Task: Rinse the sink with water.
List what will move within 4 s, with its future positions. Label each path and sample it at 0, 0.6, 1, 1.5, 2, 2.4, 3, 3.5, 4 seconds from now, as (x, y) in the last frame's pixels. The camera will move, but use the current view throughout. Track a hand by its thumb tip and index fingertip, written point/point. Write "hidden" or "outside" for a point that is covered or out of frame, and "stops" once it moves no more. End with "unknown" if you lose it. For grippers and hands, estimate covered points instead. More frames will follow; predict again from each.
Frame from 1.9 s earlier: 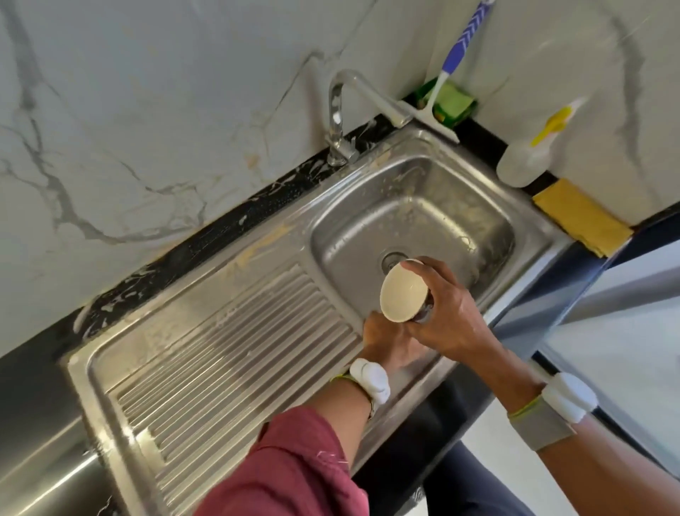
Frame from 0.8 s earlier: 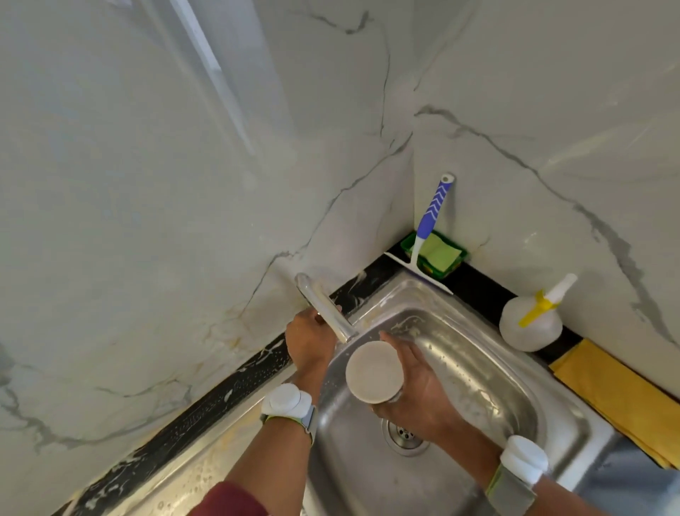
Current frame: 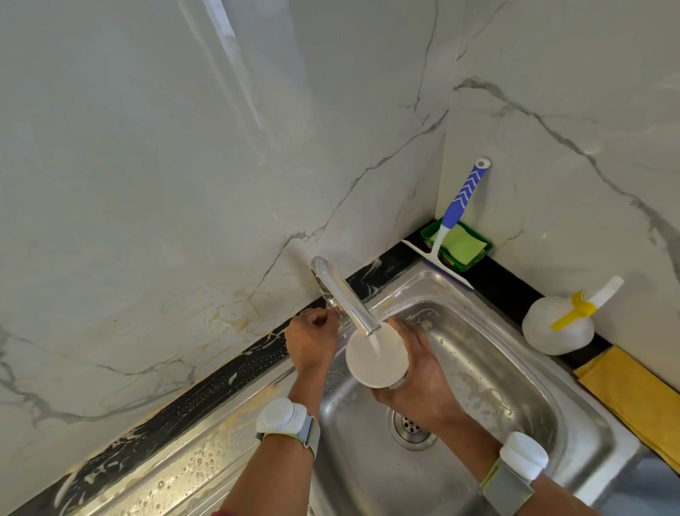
small white cup: (377, 355) (379, 361) (382, 364) (382, 369) (381, 364) (360, 400) outside outside outside
left hand: (335, 311)/(340, 316) (330, 325)/(334, 328) (329, 328)/(331, 332) (323, 324)/(335, 335) (339, 307)/(350, 328) (305, 389)/(290, 372) outside outside outside
right hand: (365, 389)/(387, 322) (367, 394)/(390, 331) (368, 394)/(393, 335) (367, 396)/(391, 340) (371, 394)/(392, 338) (349, 445)/(364, 369) outside outside outside

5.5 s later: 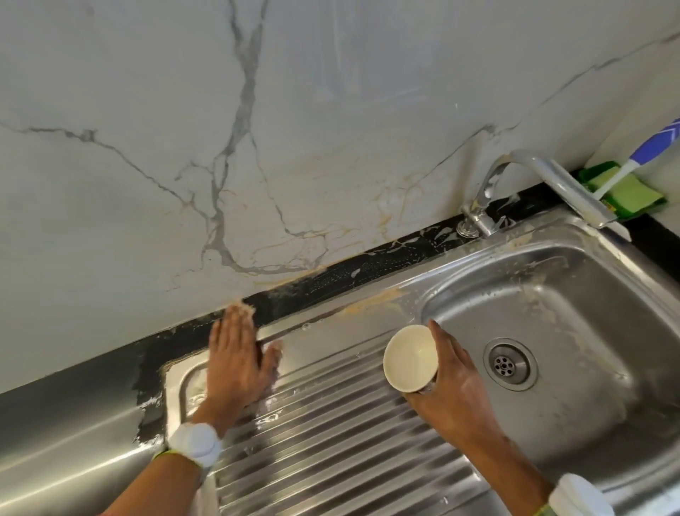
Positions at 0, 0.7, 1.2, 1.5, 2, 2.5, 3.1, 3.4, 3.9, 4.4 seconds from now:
small white cup: (411, 359) (524, 336) (505, 341) (515, 336) (549, 315) (546, 284) (545, 279) (543, 281) (538, 286) (544, 284)
chrome tap handle: (487, 226) (487, 226) (487, 226) (487, 226) (487, 226) (484, 222) (488, 226) (484, 229) (474, 236) (488, 224)
left hand: (274, 337)/(243, 310) (423, 312)/(418, 287) (378, 348)/(311, 327) (456, 340)/(431, 290) (477, 263)/(479, 257) (507, 217)/(510, 220) (496, 220)/(508, 227) (487, 226)/(498, 233) (475, 238)/(479, 247) (497, 223)/(502, 238)
right hand: (395, 395)/(432, 319) (518, 379)/(541, 303) (506, 388)/(516, 308) (516, 379)/(529, 305) (539, 349)/(573, 279) (534, 318)/(568, 250) (532, 308)/(561, 250) (530, 311)/(559, 253) (525, 315)/(556, 260) (530, 312)/(561, 253)

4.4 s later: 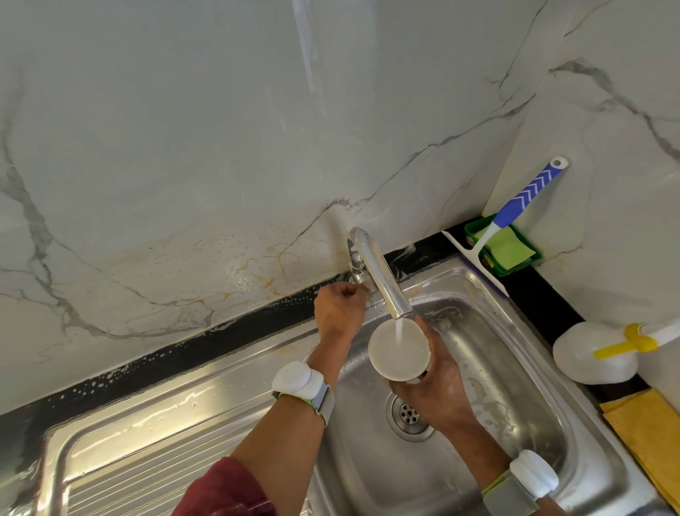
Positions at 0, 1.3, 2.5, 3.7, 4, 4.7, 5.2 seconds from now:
small white cup: (399, 350) (229, 399) (173, 422) (234, 385) (254, 378) (306, 388) (354, 395)
left hand: (364, 286)/(366, 302) (242, 436)/(210, 352) (206, 442)/(128, 373) unknown
right hand: (384, 380)/(418, 318) (261, 316)/(255, 314) (225, 383)/(223, 385) (229, 350)/(244, 362) (259, 332)/(254, 350) (307, 348)/(311, 360) (358, 360)/(353, 368)

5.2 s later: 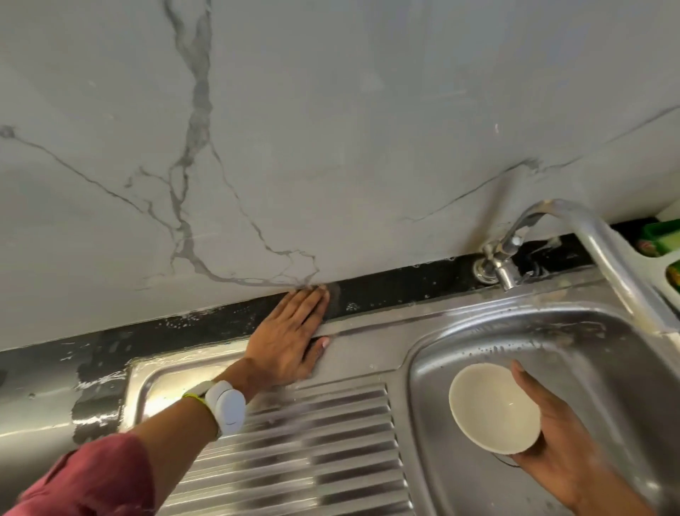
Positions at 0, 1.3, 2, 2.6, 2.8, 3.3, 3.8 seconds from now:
small white cup: (495, 409) (534, 439) (578, 414) (575, 372) (577, 369) (564, 372) (554, 369)
left hand: (326, 335)/(322, 291) (229, 447)/(201, 389) (477, 444)/(479, 432) (542, 283)/(542, 286) (523, 283)/(529, 286) (502, 288)/(513, 284) (492, 293)/(498, 294)
right hand: (512, 369)/(488, 373) (543, 403)/(521, 402) (600, 391)/(574, 386) (636, 338)/(569, 347) (637, 342)/(569, 352) (617, 350)/(565, 356) (602, 348)/(555, 354)

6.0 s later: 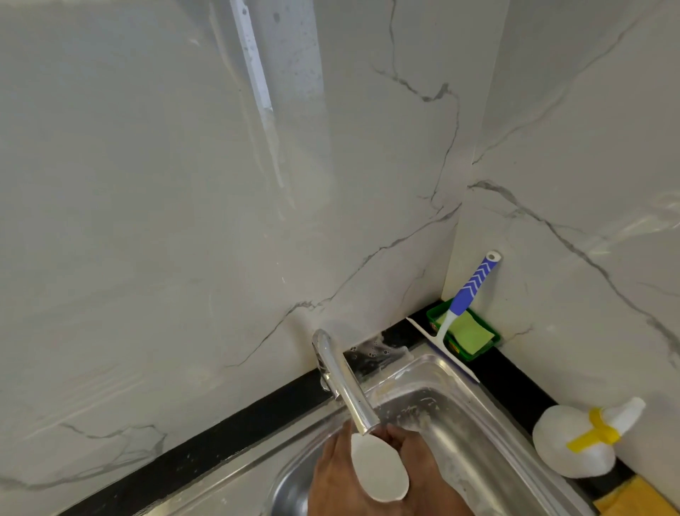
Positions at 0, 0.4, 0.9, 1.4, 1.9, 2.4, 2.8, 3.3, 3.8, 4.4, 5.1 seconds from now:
small white cup: hidden (415, 410) (382, 468) (406, 448) (379, 452) (381, 467) (382, 475) (381, 482) (366, 470) (327, 490) (280, 349)

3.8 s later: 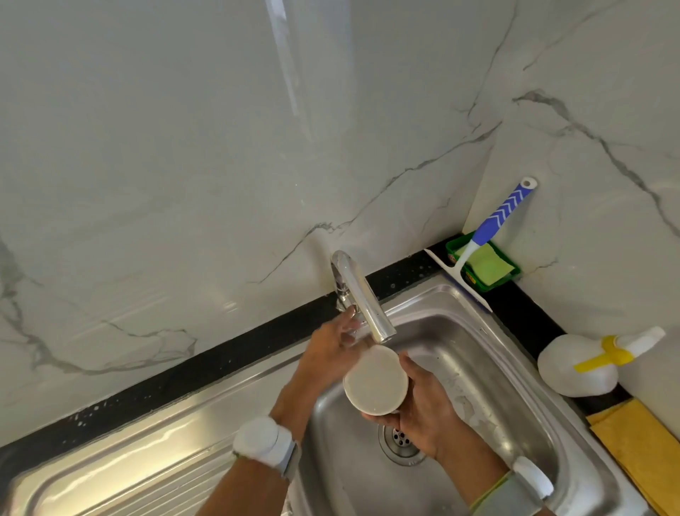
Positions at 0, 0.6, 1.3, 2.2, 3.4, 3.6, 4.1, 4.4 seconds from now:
small white cup: (375, 380) (343, 387) (299, 261) (403, 395) (375, 383) (377, 388) (380, 394) (381, 387)
left hand: (379, 343)/(363, 319) (385, 447)/(328, 332) (317, 321)/(293, 233) (434, 440)/(385, 346) (340, 325)/(341, 327) (339, 325)/(340, 326) (339, 327)/(340, 329) (336, 322)/(341, 323)
right hand: (399, 358)/(381, 372) (397, 327)/(373, 348) (330, 277)/(334, 284) (427, 359)/(386, 389) (399, 352)/(376, 367) (401, 360)/(380, 373) (401, 372)/(383, 380) (402, 367)/(384, 376)

